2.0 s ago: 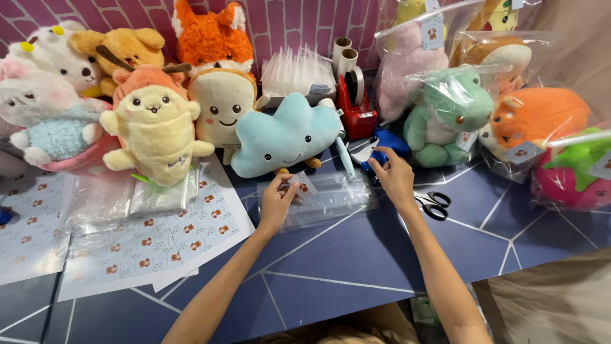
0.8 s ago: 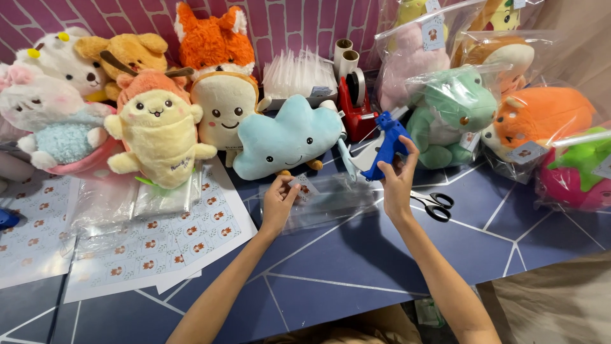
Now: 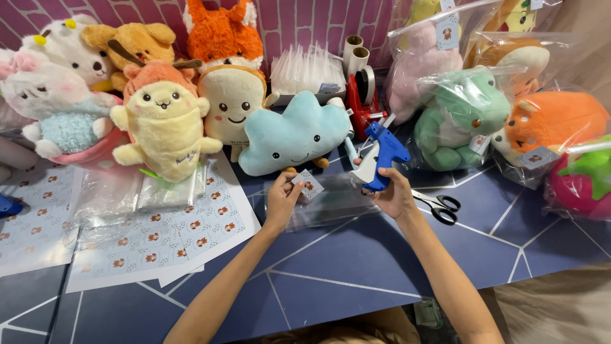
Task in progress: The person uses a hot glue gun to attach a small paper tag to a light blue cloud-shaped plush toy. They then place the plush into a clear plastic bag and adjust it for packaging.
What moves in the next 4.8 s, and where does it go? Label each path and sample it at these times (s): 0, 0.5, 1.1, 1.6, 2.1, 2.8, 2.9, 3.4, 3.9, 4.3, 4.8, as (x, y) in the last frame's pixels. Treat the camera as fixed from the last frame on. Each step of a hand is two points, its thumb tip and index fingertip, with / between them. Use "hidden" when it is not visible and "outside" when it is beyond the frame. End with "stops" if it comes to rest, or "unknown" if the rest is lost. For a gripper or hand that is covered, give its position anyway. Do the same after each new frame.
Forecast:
blue tagging gun: (384, 155) (380, 165) (353, 191) (350, 188) (356, 186) (332, 196) (333, 196) (348, 188) stops
small paper tag: (307, 184) (307, 185) (306, 185) (302, 177) (299, 177) (299, 175) (300, 175) (316, 162) (321, 162) stops
left hand: (304, 181)/(305, 176) (304, 182)/(303, 177) (301, 178)/(302, 175) (296, 173)/(297, 173) (295, 172)/(295, 173) (296, 173)/(293, 174) (297, 172)/(295, 173) (318, 158)/(315, 158) (321, 160)/(316, 159) stops
right hand: (374, 160)/(371, 158) (359, 181)/(359, 161) (341, 189)/(341, 179) (343, 187)/(339, 178) (346, 182)/(344, 175) (320, 195)/(326, 181) (319, 195)/(326, 180) (336, 183)/(337, 179) stops

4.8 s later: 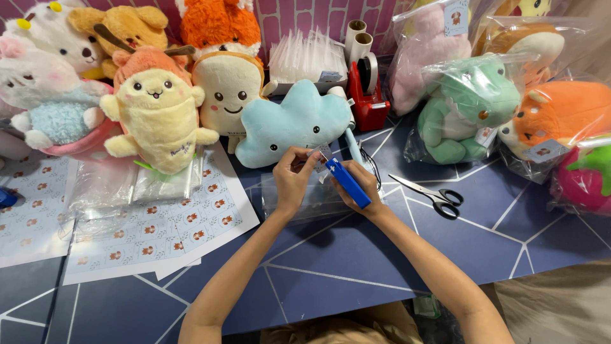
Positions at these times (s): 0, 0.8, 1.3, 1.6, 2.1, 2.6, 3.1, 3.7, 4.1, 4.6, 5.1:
blue tagging gun: (348, 183) (348, 183) (349, 182) (350, 182) (350, 182) (350, 183) (352, 186) (353, 184) (354, 179) (357, 176) (382, 156)
small paper tag: (320, 153) (319, 153) (321, 153) (321, 153) (321, 152) (321, 154) (322, 156) (327, 169) (329, 159) (331, 156) (358, 135)
left hand: (319, 152)/(314, 154) (316, 148)/(314, 151) (320, 152)/(317, 151) (320, 152)/(317, 151) (320, 152)/(317, 151) (317, 153)/(317, 156) (317, 154)/(319, 161) (326, 160)/(328, 164) (328, 158)/(331, 155) (326, 155)/(332, 151) (315, 125)/(320, 115)
right hand: (332, 177)/(335, 175) (332, 178)/(334, 173) (333, 177)/(335, 175) (333, 177)/(335, 176) (332, 176)/(334, 175) (333, 176)/(335, 176) (334, 176)/(336, 176) (335, 175)/(336, 177) (337, 169)/(339, 175) (340, 166)/(338, 173) (364, 151)/(354, 155)

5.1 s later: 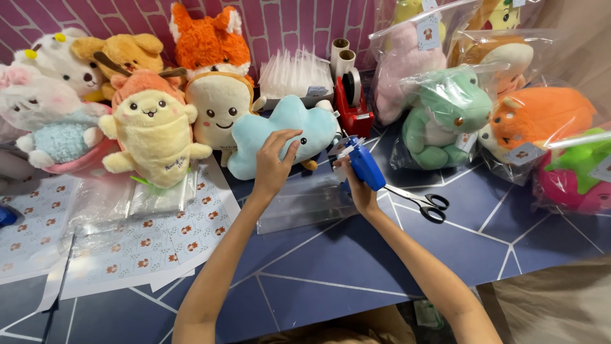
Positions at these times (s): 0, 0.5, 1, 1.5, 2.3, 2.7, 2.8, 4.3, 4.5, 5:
blue tagging gun: (364, 165) (397, 151) (385, 155) (361, 170) (357, 172) (368, 167) stops
small paper tag: (340, 146) (378, 129) (365, 133) (344, 147) (341, 150) (351, 144) stops
light blue cloud plush: (284, 139) (284, 139) (278, 144) (271, 152) (269, 156) (267, 156) (265, 157) (270, 154) (270, 154) (283, 145)
clear plastic bag: (314, 203) (314, 203) (314, 203) (314, 203) (314, 203) (314, 203) (314, 203) (311, 215) stops
lint roller with light blue handle: (335, 142) (338, 142) (336, 153) (330, 156) stops
left hand: (297, 138)/(302, 129) (337, 113)/(333, 110) (337, 118)/(334, 119) (332, 130)/(328, 129) (333, 137)/(331, 137) (330, 138)/(327, 136) (328, 138)/(324, 134) (287, 125)/(273, 111) (287, 128)/(272, 113) (298, 125)/(283, 104)
right hand: (345, 160)/(337, 165) (371, 140)/(363, 146) (366, 147)/(360, 153) (346, 160)/(349, 162) (342, 162)/(345, 164) (352, 155)/(352, 159) stops

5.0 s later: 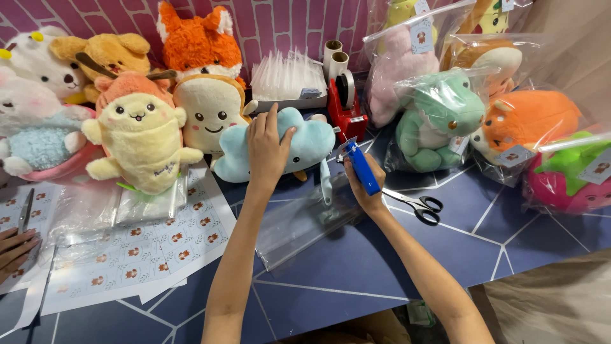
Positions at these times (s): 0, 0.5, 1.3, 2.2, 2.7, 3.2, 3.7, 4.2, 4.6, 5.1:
blue tagging gun: (363, 168) (360, 168) (358, 170) (360, 170) (359, 169) (356, 172) (346, 171) (340, 174) (338, 174) (335, 171)
small paper tag: (347, 144) (345, 146) (342, 148) (344, 147) (343, 146) (339, 149) (327, 150) (322, 153) (322, 152) (318, 149)
light blue cloud plush: (276, 148) (275, 153) (277, 156) (278, 159) (273, 159) (272, 162) stops
left hand: (292, 128)/(276, 106) (297, 141)/(286, 118) (297, 139)/(289, 121) (324, 153)/(309, 130) (318, 148)/(308, 133) (311, 146)/(309, 137) (311, 145)/(306, 131) (310, 146)/(303, 134) stops
right hand: (347, 160)/(347, 164) (346, 159)/(346, 164) (343, 161)/(345, 165) (345, 161)/(347, 165) (345, 161)/(347, 165) (341, 162)/(343, 166) (334, 165)/(339, 164) (329, 170)/(334, 166) stops

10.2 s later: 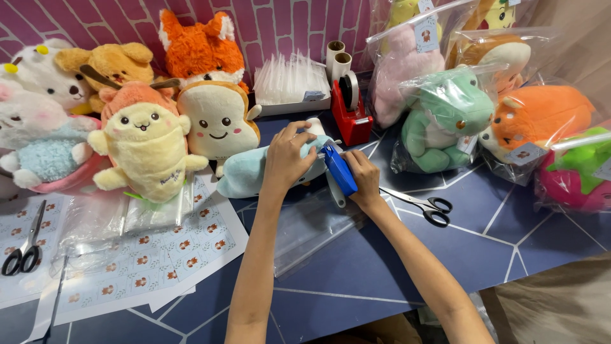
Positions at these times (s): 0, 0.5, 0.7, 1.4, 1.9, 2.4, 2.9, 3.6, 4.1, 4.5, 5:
blue tagging gun: (340, 170) (342, 170) (342, 169) (345, 173) (359, 186) (370, 179) (373, 176) (370, 175) (370, 180) (370, 173) (388, 169)
small paper tag: (324, 148) (325, 148) (325, 148) (327, 153) (339, 163) (340, 156) (341, 149) (331, 142) (312, 115) (315, 126) (294, 131)
light blue cloud plush: (274, 168) (274, 168) (274, 167) (273, 166) (274, 165) (275, 165) (270, 156) stops
left hand: (314, 149)/(314, 140) (316, 148)/(316, 141) (315, 146)/(316, 142) (313, 142)/(314, 142) (311, 139)/(311, 139) (311, 140)/(311, 137) (343, 149)/(347, 146) (333, 142)/(331, 143) (299, 128)/(297, 131) (310, 130)/(307, 133) (284, 128)/(280, 130)
right hand: (334, 168)/(341, 160) (337, 173)/(341, 161) (336, 173)/(342, 161) (338, 175)/(344, 165) (347, 180)/(354, 178) (352, 171)/(356, 178) (352, 168)/(354, 174) (348, 170)/(348, 174) (349, 174)/(349, 179) (348, 166)/(348, 170) (384, 175)/(389, 159)

